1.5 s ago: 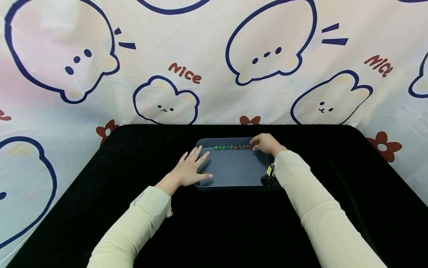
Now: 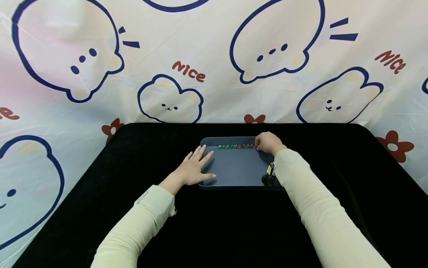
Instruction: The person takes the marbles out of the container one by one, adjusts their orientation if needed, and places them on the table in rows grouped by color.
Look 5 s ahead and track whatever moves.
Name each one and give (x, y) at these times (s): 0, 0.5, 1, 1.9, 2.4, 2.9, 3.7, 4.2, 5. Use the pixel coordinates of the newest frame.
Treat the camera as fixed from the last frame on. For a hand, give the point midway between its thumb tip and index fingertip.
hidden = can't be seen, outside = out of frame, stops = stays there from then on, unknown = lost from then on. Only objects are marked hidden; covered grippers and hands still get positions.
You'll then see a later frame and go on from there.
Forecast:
reddish-brown glass marble: (256, 146) (258, 145) (259, 144) (252, 146) (244, 155) (238, 167) (228, 184) (222, 192) (210, 206)
right hand: (252, 148) (254, 147) (254, 143) (246, 146) (238, 156) (233, 168) (223, 183) (217, 192) (205, 205)

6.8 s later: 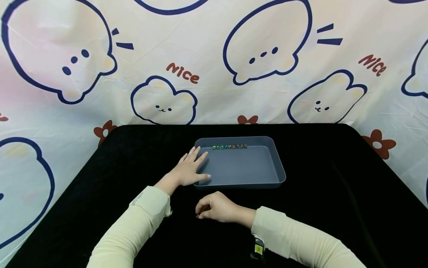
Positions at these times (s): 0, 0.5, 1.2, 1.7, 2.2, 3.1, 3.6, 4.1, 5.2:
right hand: (193, 217) (193, 215) (199, 211) (207, 198) (217, 183) (226, 160) (229, 150) (234, 141) (242, 137)

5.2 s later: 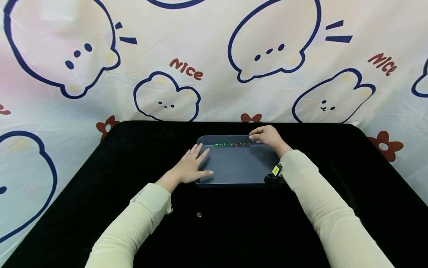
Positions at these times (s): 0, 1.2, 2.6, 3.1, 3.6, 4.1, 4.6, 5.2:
right hand: (245, 136) (245, 142) (244, 145) (244, 146) (243, 142) (243, 139) (242, 143) (237, 151)

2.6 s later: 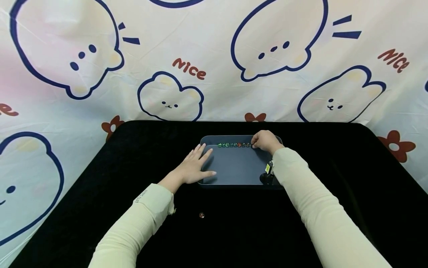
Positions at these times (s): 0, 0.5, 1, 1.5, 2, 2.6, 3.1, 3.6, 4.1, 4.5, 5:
reddish-brown glass marble: (252, 145) (252, 145) (252, 142) (252, 139) (250, 143) (244, 151) (239, 163) (234, 176) (229, 190) (224, 200) (223, 210)
right hand: (248, 145) (248, 146) (246, 142) (247, 139) (245, 143) (240, 151) (234, 164) (230, 177) (225, 191) (220, 200) (219, 210)

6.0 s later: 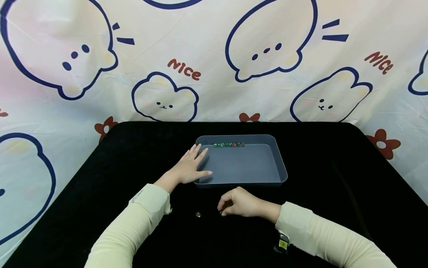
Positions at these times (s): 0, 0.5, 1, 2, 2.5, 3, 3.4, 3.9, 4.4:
right hand: (215, 215) (216, 214) (217, 208) (222, 186) (230, 172) (230, 159) (231, 148) (233, 140) (234, 136)

